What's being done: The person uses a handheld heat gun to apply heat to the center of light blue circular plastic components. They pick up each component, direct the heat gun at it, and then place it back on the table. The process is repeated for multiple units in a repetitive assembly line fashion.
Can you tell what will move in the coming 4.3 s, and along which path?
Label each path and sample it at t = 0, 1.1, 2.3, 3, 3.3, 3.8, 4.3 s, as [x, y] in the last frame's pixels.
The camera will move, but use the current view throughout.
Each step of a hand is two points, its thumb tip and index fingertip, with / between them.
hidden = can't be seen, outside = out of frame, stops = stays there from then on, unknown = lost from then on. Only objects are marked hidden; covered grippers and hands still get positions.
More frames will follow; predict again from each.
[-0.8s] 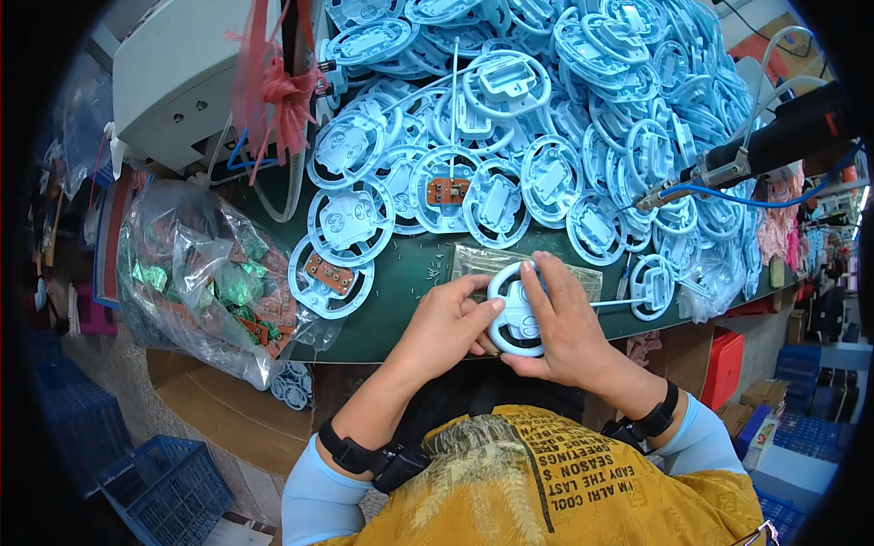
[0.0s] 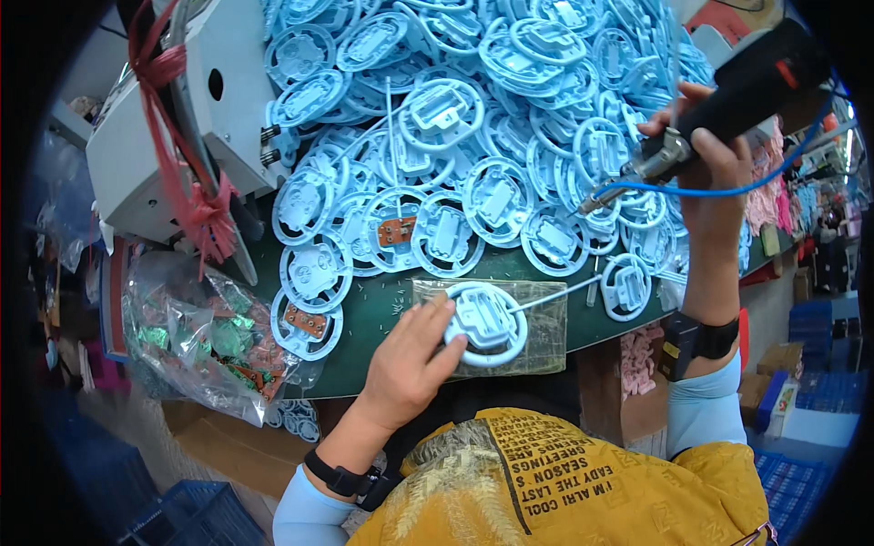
black handheld power tool with blue hose: [710, 116] [603, 221] [525, 274] [683, 237] [666, 226] [693, 241] [683, 278]
left hand: [444, 348]/[460, 334] [485, 382]/[481, 334] [489, 363]/[453, 289] [489, 366]/[457, 291] [493, 370]/[475, 294] [488, 358]/[468, 288] [485, 350]/[465, 280]
right hand: [704, 139]/[684, 88] [651, 198]/[619, 88] [559, 221]/[536, 86] [784, 174]/[731, 58] [691, 195]/[673, 90] [712, 192]/[694, 72] [672, 235]/[679, 120]

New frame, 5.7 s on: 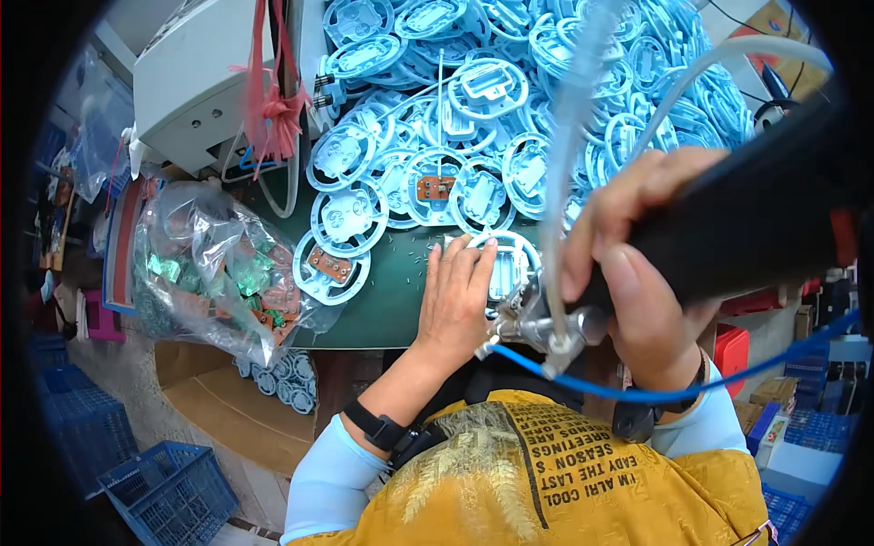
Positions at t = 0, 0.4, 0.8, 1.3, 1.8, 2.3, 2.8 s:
light blue plastic wheel with thin rod: [500, 272] [486, 284] stops
black handheld power tool with blue hose: [683, 246] [755, 211] [710, 204] [709, 207] [706, 214] [707, 214] [690, 208]
left hand: [490, 294]/[488, 240] [499, 329]/[487, 255] [515, 319]/[524, 303] [514, 318]/[528, 293] [525, 322]/[531, 296] stops
right hand: [588, 243]/[639, 171] [793, 176]/[782, 104] [733, 178]/[725, 107] [744, 171]/[736, 107] [756, 174]/[738, 120] [760, 175]/[745, 107] [727, 178]/[716, 108]

